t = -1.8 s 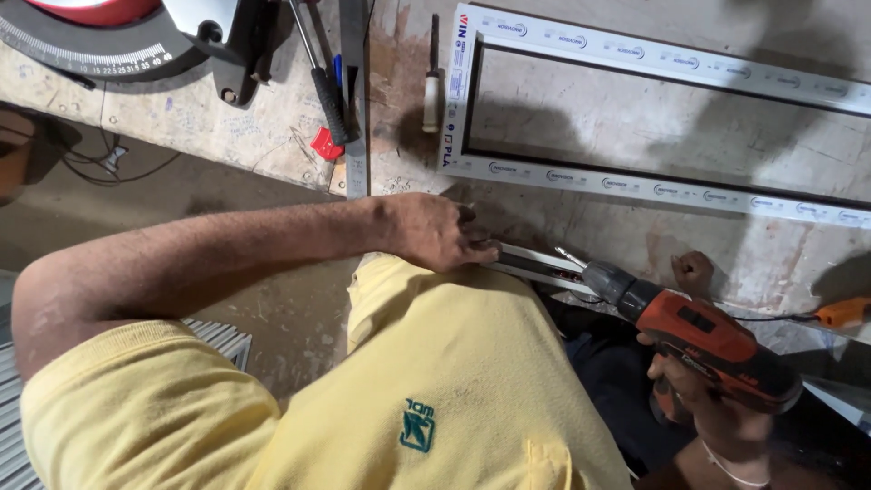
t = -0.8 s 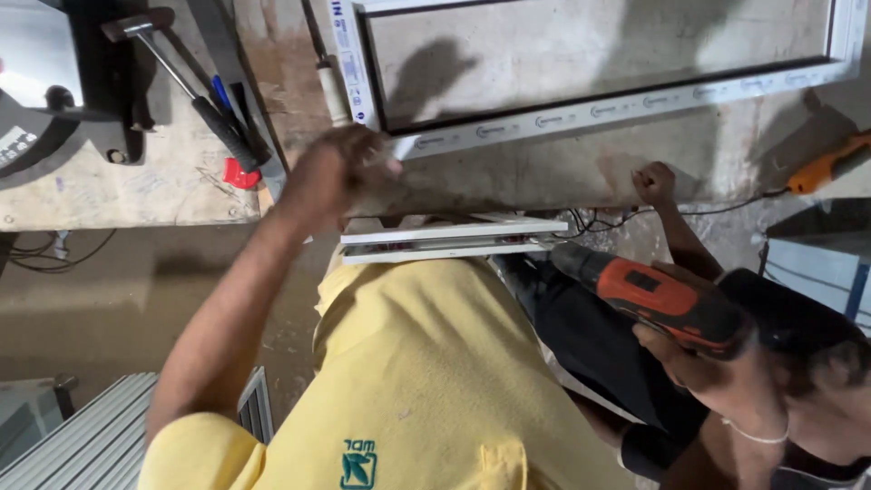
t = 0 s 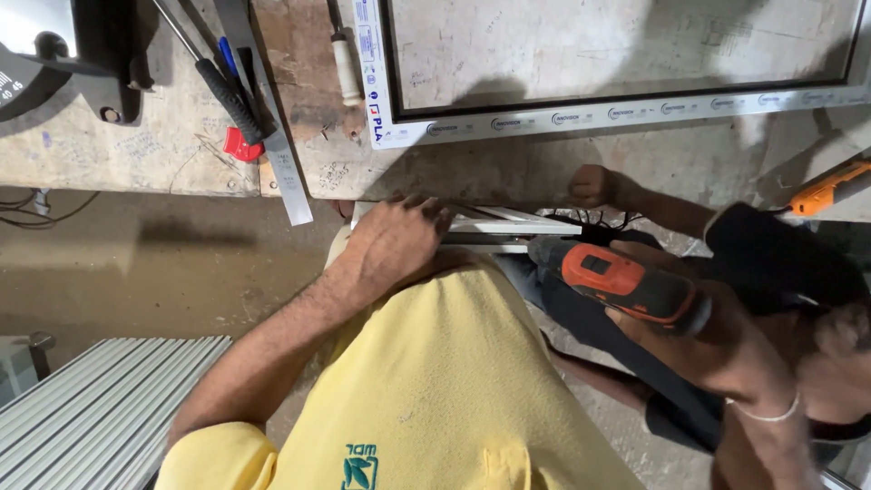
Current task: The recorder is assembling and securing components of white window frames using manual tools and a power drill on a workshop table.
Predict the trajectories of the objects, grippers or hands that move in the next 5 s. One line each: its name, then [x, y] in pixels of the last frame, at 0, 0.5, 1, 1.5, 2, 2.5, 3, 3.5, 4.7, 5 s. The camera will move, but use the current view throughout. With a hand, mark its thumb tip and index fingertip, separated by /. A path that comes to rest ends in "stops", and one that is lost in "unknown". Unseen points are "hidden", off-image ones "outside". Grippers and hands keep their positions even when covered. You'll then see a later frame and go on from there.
orange and black cordless drill: [623, 283] [609, 277] [596, 259] [603, 273] [623, 267] [691, 306] [687, 301] [676, 294] [639, 272] [635, 262]
white grooved window sash frame: [470, 231] [464, 230] [458, 232] [461, 232] [463, 223] [511, 213] [506, 211] [508, 212] [516, 223] [514, 225]
left hand: [444, 226]/[437, 214] [438, 231]/[441, 213] [457, 245]/[441, 214] [466, 256]/[445, 209] [477, 221]/[471, 200] [459, 216]/[474, 193] [457, 205]/[470, 202] [457, 188]/[472, 197] [491, 236]/[495, 214] [490, 241]/[495, 221]
right hand: [622, 316]/[619, 264] [609, 310]/[608, 248] [596, 295]/[596, 229] [597, 307]/[599, 252] [618, 308]/[616, 241] [664, 347]/[675, 314] [664, 328]/[657, 296] [636, 323]/[632, 296] [624, 311]/[639, 253] [628, 305]/[635, 247]

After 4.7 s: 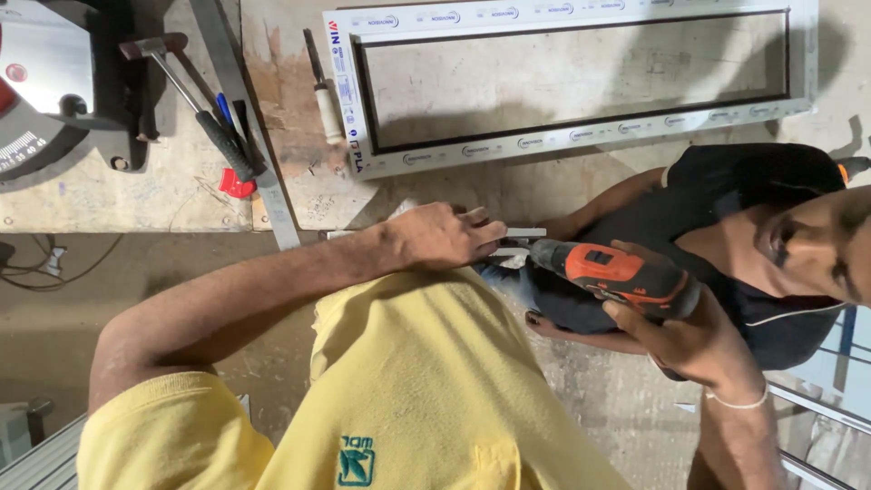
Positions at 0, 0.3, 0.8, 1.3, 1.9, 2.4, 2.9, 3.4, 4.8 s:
orange and black cordless drill: [619, 275] [616, 267] [601, 261] [605, 268] [612, 271] [683, 288] [689, 300] [693, 293] [617, 288]
white grooved window sash frame: [506, 242] [504, 244] [504, 249] [508, 250] [507, 247] hidden hidden hidden [454, 254]
left hand: [484, 256]/[486, 237] [484, 260]/[487, 243] [486, 263]/[491, 248] [487, 268]/[490, 254] [483, 266]/[484, 259] [500, 234]/[514, 229] [477, 200]/[518, 224] [486, 219]/[511, 198] [416, 245]/[402, 224]
right hand: [611, 312]/[618, 259] [614, 307]/[614, 253] [601, 296]/[591, 247] [603, 301]/[598, 249] [612, 307]/[609, 255] [677, 345]/[674, 309] [669, 348]/[663, 317] [677, 339]/[664, 303] [612, 329]/[610, 270]

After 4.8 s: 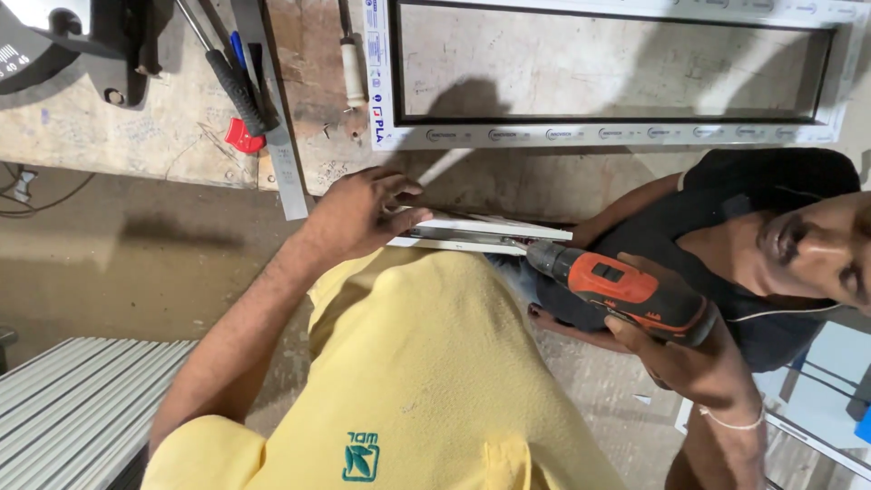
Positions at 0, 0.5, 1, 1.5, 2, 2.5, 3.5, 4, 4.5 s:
orange and black cordless drill: [626, 290] [609, 290] [657, 290] [693, 325] [708, 321] [669, 235] [340, 47] stops
white grooved window sash frame: [463, 234] [465, 236] [515, 244] [541, 245] [465, 245] stops
white-handled chisel: [348, 52] [348, 52] [348, 52] [348, 52] [348, 52] [348, 52] hidden hidden [562, 160]
left hand: [425, 220]/[411, 196] [431, 229]/[415, 202] [463, 236]/[486, 236] [478, 251]/[456, 232] [404, 141]/[405, 135] [334, 115]/[331, 101] [278, 262]/[276, 257] [348, 246]/[343, 236] [443, 275]/[429, 252]
right hand: [617, 331]/[623, 271] [611, 328]/[605, 264] [638, 332]/[645, 275] [667, 367]/[668, 331] [666, 349]/[672, 310] [638, 268]/[647, 226] [356, 86]/[357, 51] [378, 109]/[371, 74] [566, 170]/[539, 160]

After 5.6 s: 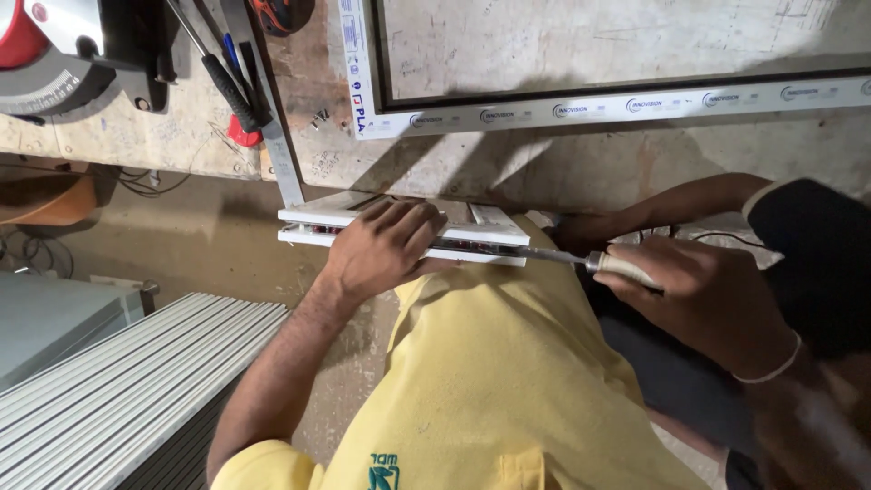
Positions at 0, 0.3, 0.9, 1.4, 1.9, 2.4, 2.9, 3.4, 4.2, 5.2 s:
white grooved window sash frame: [408, 229] [403, 228] [406, 235] [403, 232] [405, 230] [378, 230] [396, 229] [376, 227] [383, 238] [402, 243]
white-handled chisel: [596, 264] [586, 260] [546, 254] [542, 261] [526, 264] [482, 250] [570, 221] [504, 183] [472, 254] [466, 256]
small metal roller with red wheels: [479, 246] [479, 246] [479, 246] [479, 246] [465, 251] [462, 246] [432, 241] [375, 228] [287, 209] [338, 197]
left hand: [442, 260]/[432, 219] [423, 249]/[441, 239] [432, 256]/[448, 243] [430, 261]/[445, 227] [430, 256]/[447, 224] [454, 267]/[457, 229] [433, 258]/[428, 226] [392, 249]/[398, 245] [278, 220]/[271, 192] [326, 169]/[345, 204]
right hand: [605, 289]/[613, 258] [597, 284]/[607, 257] [558, 277]/[560, 250] [560, 294]/[553, 270] [531, 295]/[534, 248] [536, 297]/[505, 241] [564, 248]/[567, 228] [472, 206]/[483, 190] [483, 279]/[477, 235] [488, 274]/[475, 250]

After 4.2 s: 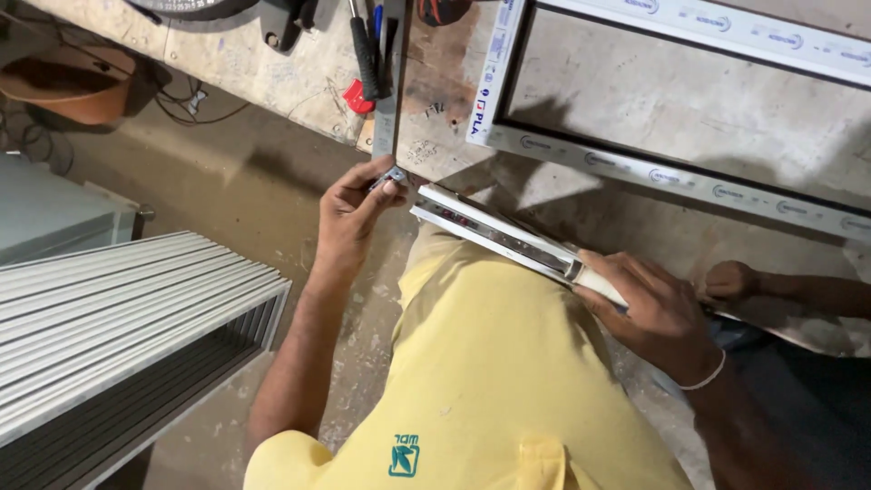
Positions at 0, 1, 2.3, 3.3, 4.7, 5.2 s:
white grooved window sash frame: [493, 234] [497, 244] [482, 241] [525, 247] [508, 241] [462, 225]
white-handled chisel: [578, 272] [559, 272] [496, 241] [605, 198] [459, 108] [464, 95]
small metal roller with red wheels: [389, 180] [438, 184] hidden [378, 152] [436, 98] [436, 98]
small metal roller with red wheels: [457, 219] [457, 219] [451, 229] [380, 159] [426, 81] [426, 81]
left hand: [391, 187]/[389, 159] [450, 156]/[446, 192] [445, 178]/[444, 189] [363, 132]/[374, 114] [439, 237]/[427, 208] [460, 226]/[456, 187]
right hand: [578, 299]/[584, 257] [572, 295]/[568, 271] [534, 284]/[509, 238] [618, 226]/[614, 187] [474, 98]/[455, 98] [483, 277]/[475, 211]

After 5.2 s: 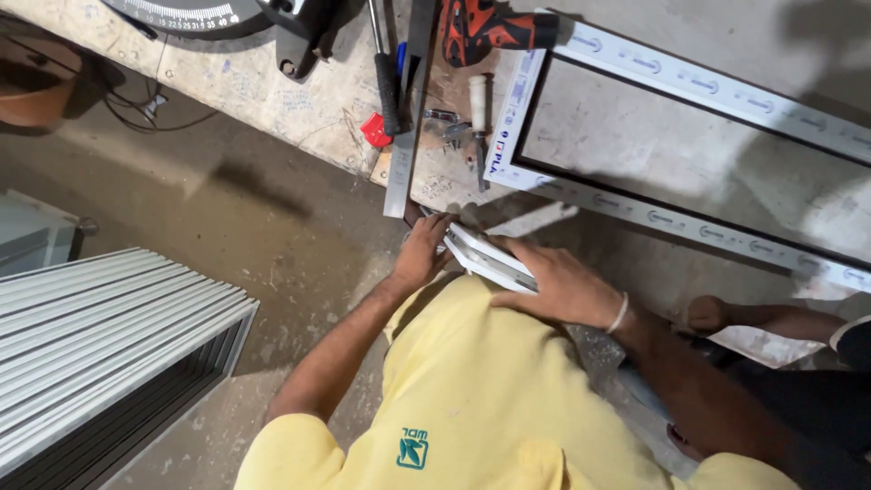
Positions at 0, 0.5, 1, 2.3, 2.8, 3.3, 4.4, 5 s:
white grooved window sash frame: [493, 261] [472, 337] [411, 332] [489, 307] [548, 297] [557, 268] [542, 300] [542, 300]
left hand: [455, 255]/[455, 218] [399, 262]/[431, 265] [283, 282]/[318, 278] [415, 262]/[408, 243] [479, 246]/[478, 233] [494, 241]/[481, 223] [430, 202]/[439, 180] [448, 136]/[449, 120]
right hand: [497, 309]/[489, 246] [530, 402]/[500, 346] [633, 370]/[630, 331] [539, 339]/[554, 316] [571, 305]/[590, 291] [579, 289]/[595, 272] [652, 357]/[668, 359] [611, 377]/[624, 370]

